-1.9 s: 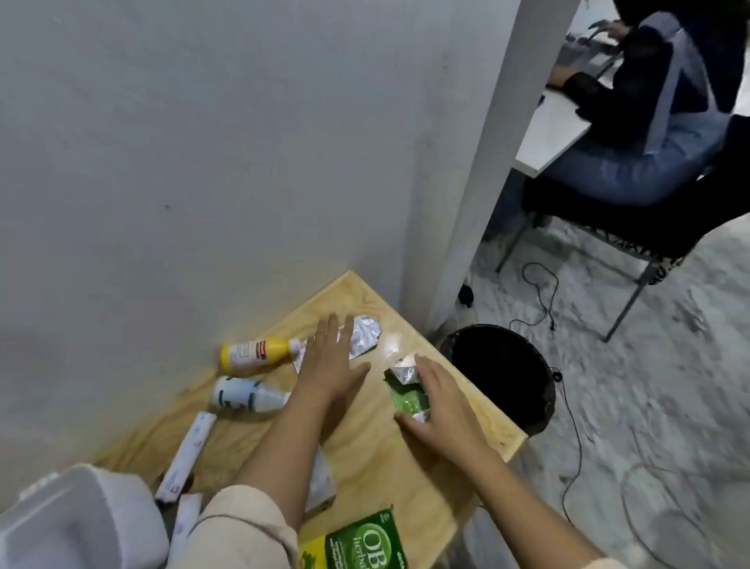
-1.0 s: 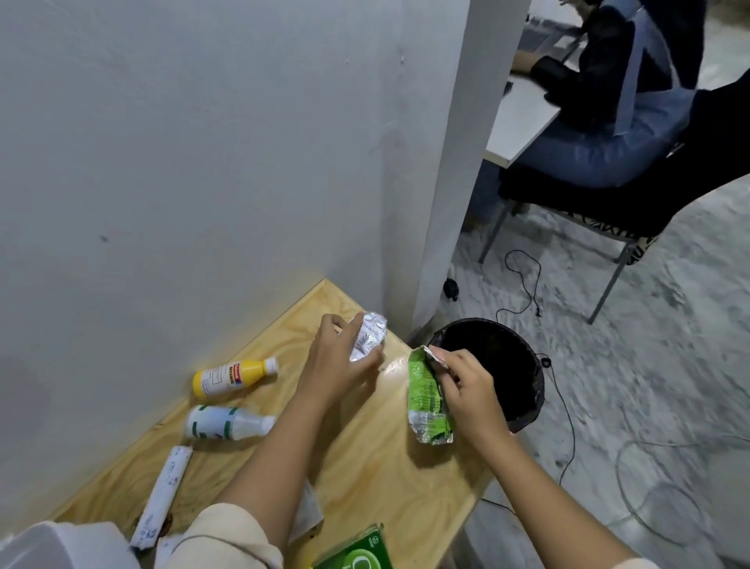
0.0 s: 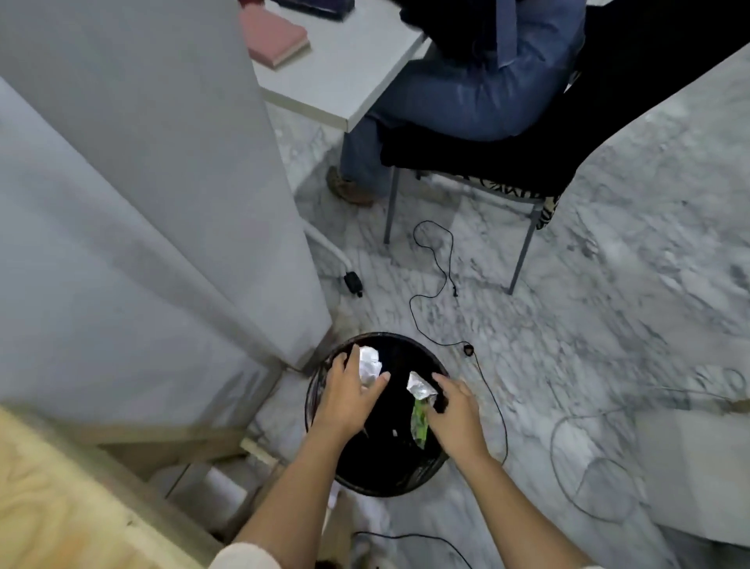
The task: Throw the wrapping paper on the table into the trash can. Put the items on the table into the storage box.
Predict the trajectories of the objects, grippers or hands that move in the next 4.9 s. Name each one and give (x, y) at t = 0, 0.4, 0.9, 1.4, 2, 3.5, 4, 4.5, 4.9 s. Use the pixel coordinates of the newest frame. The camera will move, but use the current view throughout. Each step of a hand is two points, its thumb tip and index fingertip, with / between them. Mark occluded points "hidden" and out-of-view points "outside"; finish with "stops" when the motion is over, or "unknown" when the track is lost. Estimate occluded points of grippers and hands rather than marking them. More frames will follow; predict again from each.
silver foil wrapper: (369, 366) (347, 437) hidden hidden hidden hidden hidden hidden hidden
green foil wrapper: (420, 411) (389, 461) hidden hidden hidden hidden hidden hidden hidden
left hand: (387, 370)/(355, 341) (341, 359)/(318, 348) unknown
right hand: (430, 403)/(433, 374) (409, 391)/(410, 361) outside unknown

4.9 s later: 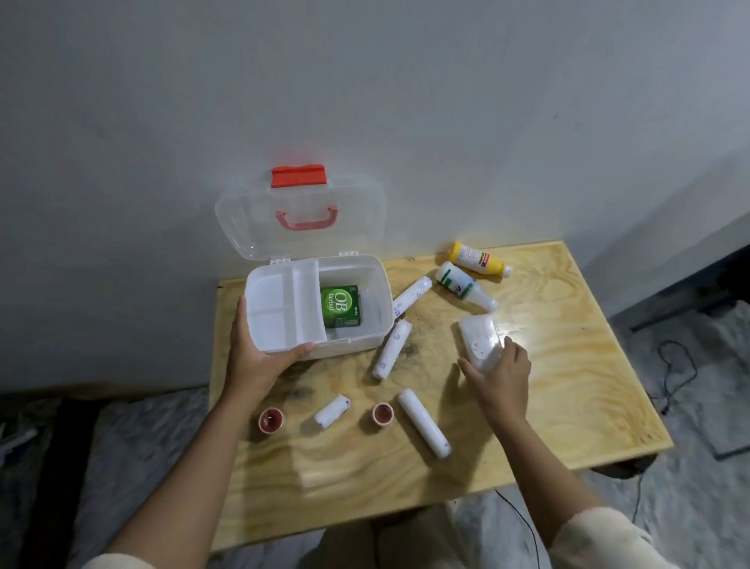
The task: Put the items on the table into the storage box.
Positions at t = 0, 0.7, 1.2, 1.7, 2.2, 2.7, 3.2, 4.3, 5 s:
clear plastic packet with white label: (480, 341) (374, 288) (340, 301) (338, 298) (336, 291) stops
white bottle with green label: (464, 286) (464, 286) (464, 286) (464, 286) (464, 286) (464, 286) (462, 285) (337, 310) (334, 312)
left hand: (313, 346)/(256, 291) (318, 345)/(244, 271) (317, 346)/(248, 270) (315, 345)/(264, 274) (316, 342)/(261, 273) (317, 342)/(270, 274) (318, 344)/(268, 276) (320, 341)/(273, 283) (318, 343)/(270, 283)
right hand: (461, 362)/(502, 342) (381, 310)/(385, 259) (340, 319)/(332, 279) (345, 316)/(338, 281) (352, 297)/(340, 278) (356, 289)/(353, 272) (475, 306)/(477, 294) (339, 309)/(334, 290) (467, 265)/(468, 255)

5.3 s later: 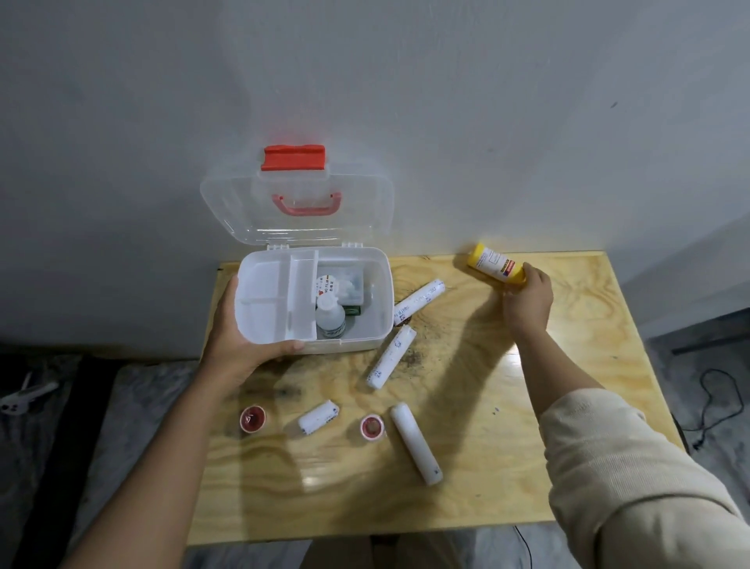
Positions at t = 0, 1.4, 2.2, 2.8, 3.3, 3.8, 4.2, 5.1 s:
yellow bottle with white cap: (499, 266) (356, 318) stops
long white bandage roll: (416, 443) (416, 443) (416, 443) (410, 420) (384, 377) (381, 382) (378, 382) (365, 319)
long white bandage roll with blue print: (391, 357) (391, 357) (391, 357) (391, 357) (381, 355) (378, 364) (372, 367) (392, 296)
right hand: (514, 292)/(524, 267) (359, 316)/(358, 295) (368, 314)/(373, 284) (418, 436)/(418, 417) (395, 385)/(380, 351) (382, 386)/(377, 351) (378, 390)/(370, 356) (358, 304)/(389, 296)

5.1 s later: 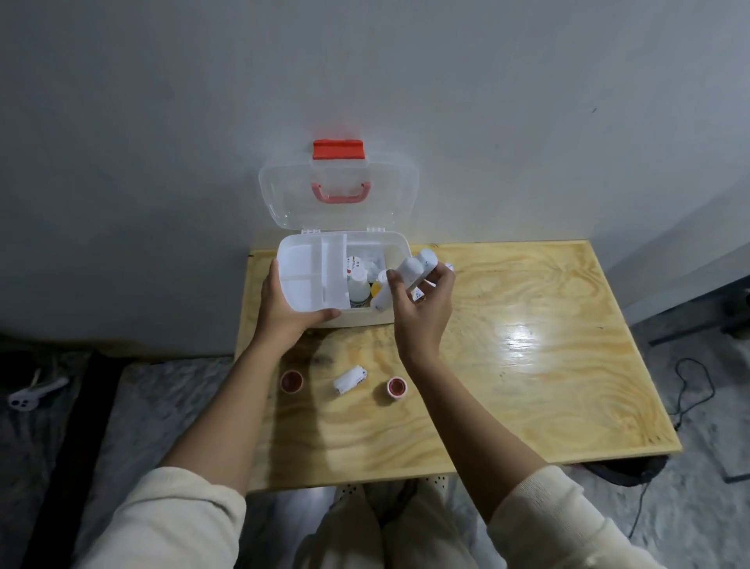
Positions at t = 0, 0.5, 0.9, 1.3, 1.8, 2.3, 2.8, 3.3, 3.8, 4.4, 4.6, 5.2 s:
long white bandage roll: (398, 283) (390, 282) (392, 280) (432, 254) (404, 244) (402, 250) (397, 258) (403, 268) stops
long white bandage roll with blue print: (420, 265) (404, 271) (407, 269) (454, 237) (403, 221) (401, 235) (392, 247) (392, 255) stops
long white bandage roll with blue print: (429, 284) (429, 284) (429, 284) (429, 284) (429, 284) (429, 284) (429, 291) (430, 295) (430, 298) (350, 353) (333, 362) (320, 358)
left hand: (342, 309)/(300, 257) (341, 310)/(296, 257) (341, 311)/(295, 258) (341, 310)/(297, 257) (340, 311)/(298, 258) (339, 312)/(297, 258) (338, 311)/(296, 256) (339, 311)/(296, 255) (337, 312)/(294, 257) (337, 311)/(283, 255) stops
right hand: (394, 269)/(420, 262) (378, 278)/(405, 274) (380, 277)/(407, 272) (428, 245)/(456, 234) (397, 244)/(406, 216) (393, 263)/(402, 229) (391, 267)/(394, 238) (402, 252)/(402, 238) (441, 306)/(438, 293) (353, 358)/(353, 343) (327, 399)/(328, 348) (325, 392)/(321, 339)

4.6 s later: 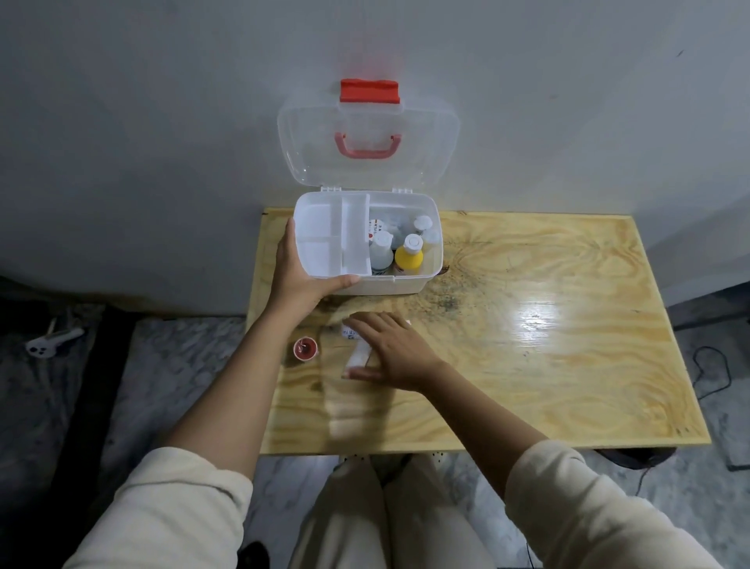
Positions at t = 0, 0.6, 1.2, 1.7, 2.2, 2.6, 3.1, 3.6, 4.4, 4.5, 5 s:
long white bandage roll with blue print: (353, 332) (337, 326) (345, 314) (373, 280) (335, 210) (331, 201) (341, 205) (351, 224) stops
short white bandage roll: (357, 357) (361, 357) (358, 338) (387, 312) (337, 242) (332, 233) (338, 235) (337, 245) (330, 260) (324, 261) (324, 261)
left hand: (357, 277)/(302, 215) (358, 277)/(299, 214) (357, 277)/(297, 215) (350, 280)/(290, 217) (339, 277)/(307, 229) (340, 273)/(308, 219) (330, 270)/(303, 215) (339, 272)/(306, 215) (340, 277)/(301, 221) stops
right hand: (342, 369)/(345, 316) (340, 361)/(338, 306) (354, 344)/(363, 306) (375, 317)/(388, 274) (331, 244)/(343, 234) (335, 234)/(344, 235) (337, 236)/(348, 229) (329, 247)/(334, 226) (342, 261)/(337, 250) (342, 262)/(337, 248) (406, 361)/(420, 344)

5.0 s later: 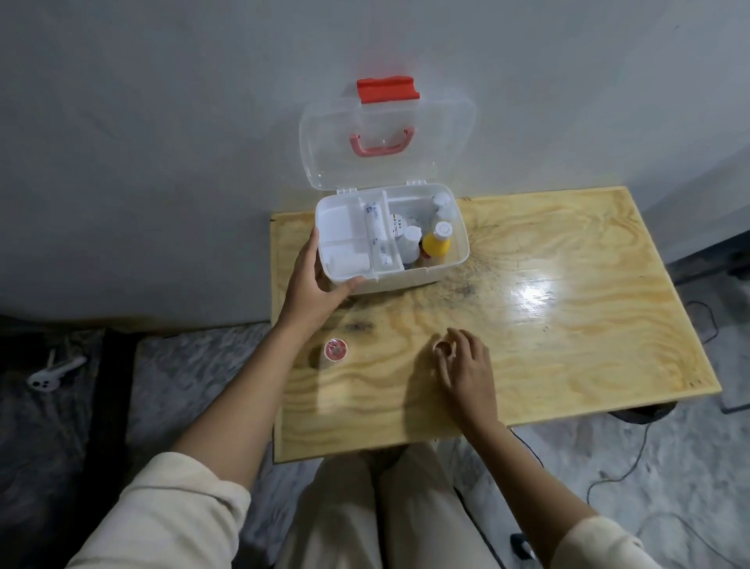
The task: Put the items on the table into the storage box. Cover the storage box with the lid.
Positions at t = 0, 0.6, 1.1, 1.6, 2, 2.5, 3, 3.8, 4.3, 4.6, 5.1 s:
red and white tape roll: (335, 350) (331, 352) (346, 296) (371, 197) (334, 216) (335, 208) stops
red and white tape roll: (443, 348) hidden hidden hidden hidden (353, 215) (351, 206) (351, 206) (360, 190) stops
clear storage box with red-handled lid: (391, 236) (391, 235) (393, 236) (393, 234) (393, 234) (394, 232) (393, 234) (393, 234) (394, 232) (396, 232) (394, 217)
right hand: (437, 349)/(446, 331) (318, 361)/(327, 328) (383, 352)/(384, 332) (355, 212)/(356, 191) (328, 230)/(328, 208) (357, 220)/(342, 204) (356, 206)/(344, 203) (356, 209)/(349, 192) (407, 90)/(418, 62) (412, 128)/(423, 102) (415, 255)/(422, 244)

